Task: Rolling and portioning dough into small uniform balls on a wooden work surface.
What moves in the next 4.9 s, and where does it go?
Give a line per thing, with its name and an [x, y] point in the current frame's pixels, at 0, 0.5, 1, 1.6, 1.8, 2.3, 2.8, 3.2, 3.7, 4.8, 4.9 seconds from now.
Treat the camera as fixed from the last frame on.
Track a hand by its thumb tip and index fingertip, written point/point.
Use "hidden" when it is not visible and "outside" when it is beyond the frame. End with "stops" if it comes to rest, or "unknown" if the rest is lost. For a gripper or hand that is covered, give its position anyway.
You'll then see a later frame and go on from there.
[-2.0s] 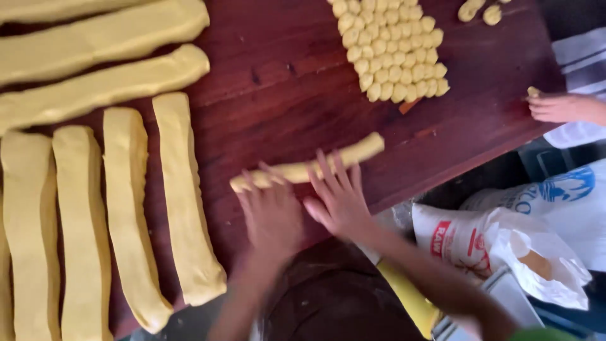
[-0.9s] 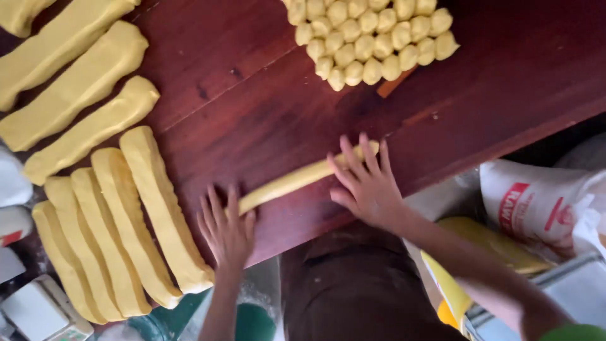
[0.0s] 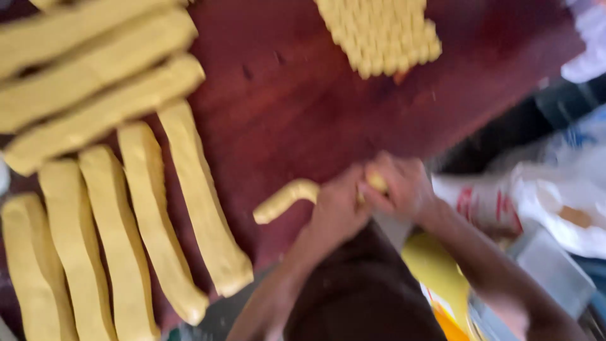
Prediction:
thin yellow dough rope: [317, 192] [305, 158] [291, 138] [296, 173] [304, 153] [291, 136] [285, 142] [290, 147] [284, 153] [325, 133] [335, 126]
left hand: [372, 181]/[368, 173] [332, 136]/[335, 128] [304, 112]/[301, 110] [340, 145]/[337, 143] [342, 132]/[343, 141] [302, 109]/[307, 112] [299, 92]/[282, 78] [324, 134]/[322, 126] [297, 126]/[300, 125] [339, 137]/[335, 134] [345, 133]/[342, 137]
right hand: [360, 178]/[368, 170] [359, 85]/[366, 90] unknown

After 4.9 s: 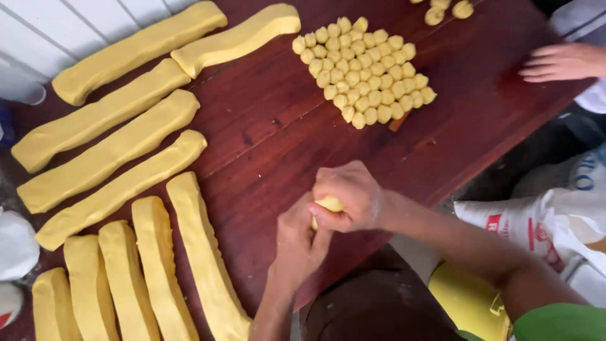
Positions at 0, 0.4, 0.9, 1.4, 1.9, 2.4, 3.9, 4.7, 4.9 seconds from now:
thin yellow dough rope: [322, 210] [297, 208] [293, 189] [327, 177] [310, 203] [311, 175] [318, 182] [336, 226] [352, 228]
left hand: [333, 215]/[331, 217] [297, 196]/[298, 194] [294, 173]/[275, 153] [339, 185]/[336, 186] [306, 188]/[306, 182] [308, 157]/[291, 143] [309, 178]/[307, 167] [345, 233]/[338, 226] [354, 239]/[348, 249]
right hand: [310, 208]/[317, 202] [352, 45]/[356, 54] [335, 118]/[324, 103] [322, 174]/[327, 164] [373, 38]/[372, 39] [344, 118]/[343, 96] [361, 28]/[368, 25] [329, 221]/[337, 213] [347, 216]/[357, 209]

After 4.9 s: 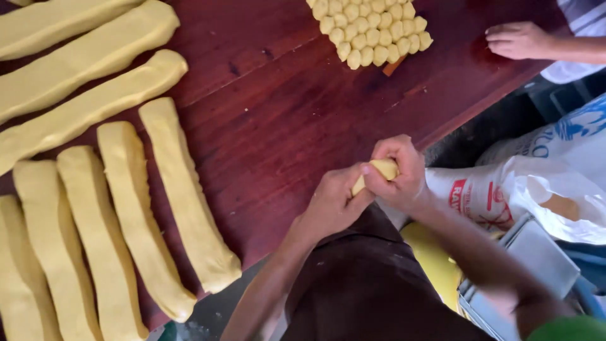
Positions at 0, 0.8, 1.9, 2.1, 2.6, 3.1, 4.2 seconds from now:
thin yellow dough rope: [371, 175] [337, 116] [386, 195] [370, 113] [316, 134] [321, 208] [308, 110]
small yellow dough ball: hidden [368, 71] [356, 74] stops
small yellow dough ball: hidden hidden [366, 159] [383, 105] [365, 85] stops
left hand: [378, 183]/[369, 194] [345, 116]/[348, 113] [388, 195]/[398, 186] [381, 120]/[384, 117] [321, 120]/[310, 102] [329, 221]/[329, 205] [298, 101]/[303, 87]
right hand: [363, 165]/[374, 159] [362, 72]/[375, 56] [357, 155]/[366, 156] [395, 99]/[391, 88] [363, 107]/[371, 83] [313, 206]/[319, 194] [346, 110]/[357, 82]

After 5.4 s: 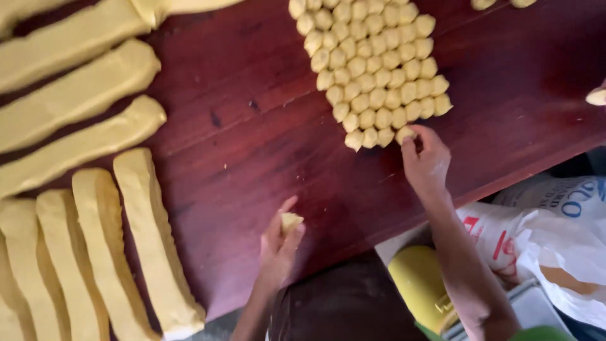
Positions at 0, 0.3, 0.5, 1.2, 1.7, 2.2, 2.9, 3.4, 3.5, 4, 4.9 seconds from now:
thin yellow dough rope: [291, 223] [253, 250] [221, 259] [228, 204] [236, 180] [247, 145] [408, 175] hidden hidden hidden hidden
thick yellow dough strip: [155, 244] [155, 244] [155, 244] [155, 244] [186, 201] [180, 214] [282, 223] [273, 208] [274, 209] [280, 208] [296, 203]
small yellow dough ball: [405, 135] [401, 123] [424, 111] stops
left hand: [301, 230]/[293, 203] [260, 250]/[259, 229] [219, 263]/[221, 239] [180, 315]/[155, 305] [212, 259]/[172, 268] [175, 332]/[124, 320] [341, 214]/[332, 191] [364, 183]/[355, 170] [363, 185]/[354, 169] [369, 191]/[369, 160] [377, 222]/[365, 187]
right hand: [406, 141]/[411, 129] [397, 129]/[406, 117] [403, 140]/[415, 126] [230, 197]/[219, 189] [163, 136]/[174, 121] [227, 123]/[236, 113] [420, 172]/[416, 152] [374, 176]/[376, 173] [353, 183]/[360, 171] [362, 183]/[367, 177] [416, 143]/[405, 148]

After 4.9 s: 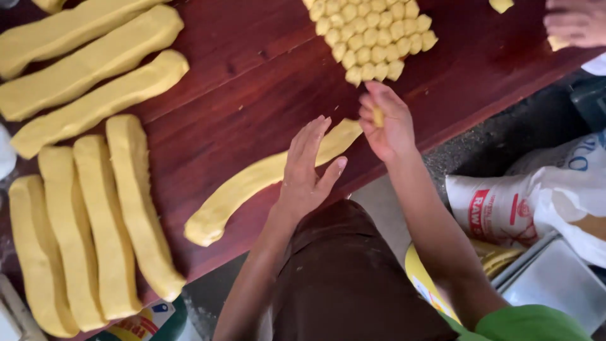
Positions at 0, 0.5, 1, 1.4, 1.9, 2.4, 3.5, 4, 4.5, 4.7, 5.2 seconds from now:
thick yellow dough strip: [270, 170] [270, 170] [270, 170] [270, 170] [270, 170] [270, 170] [265, 176] [298, 187] [309, 130] [328, 176] [317, 156]
small yellow dough ball: [378, 116] [330, 153] [342, 165] [371, 129] [422, 89] [420, 66] [428, 59] stops
left hand: [344, 158]/[328, 121] [320, 179]/[308, 162] [335, 170]/[335, 165] [368, 124]/[365, 119] [420, 79]/[420, 66] [411, 62]/[419, 48] [277, 181]/[261, 163] [343, 210]/[337, 182] [332, 106]/[311, 79] [358, 176]/[349, 145] [365, 137]/[351, 110]
right hand: [381, 85]/[372, 92] [338, 145]/[323, 137] [335, 174]/[340, 155] [372, 126]/[380, 108] [425, 78]/[426, 62] [419, 58]/[427, 44] [325, 164]/[327, 136] [353, 189]/[358, 158] [349, 88]/[374, 44] [381, 170]/[392, 131] [372, 123]/[388, 88]

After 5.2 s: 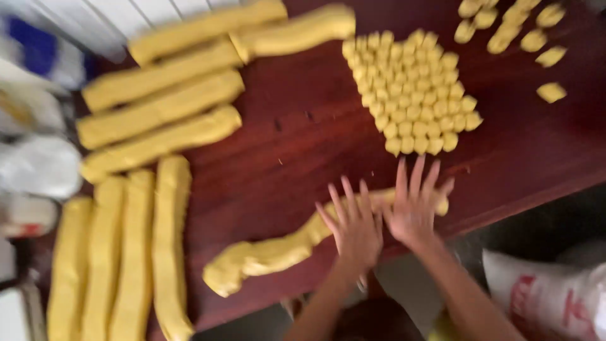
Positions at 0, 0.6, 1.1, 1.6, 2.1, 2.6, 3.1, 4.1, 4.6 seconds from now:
thick yellow dough strip: [327, 223] [316, 214] [297, 149] [308, 200] [306, 185] [335, 174] [330, 188] [323, 182] [331, 186]
left hand: [376, 207]/[362, 180] [366, 246]/[357, 216] [307, 126]/[285, 110] [344, 212]/[335, 183] [330, 188]/[323, 160] [392, 145]/[379, 114] [314, 206]/[295, 177] [380, 181]/[375, 155] [374, 203]/[372, 169]
right hand: [384, 191]/[401, 160] [392, 206]/[410, 171] [320, 121]/[336, 91] [376, 212]/[391, 172] [403, 194]/[428, 162] [439, 115]/[485, 91] [452, 186]/[476, 162] [381, 168]/[403, 141] [412, 192]/[433, 160]

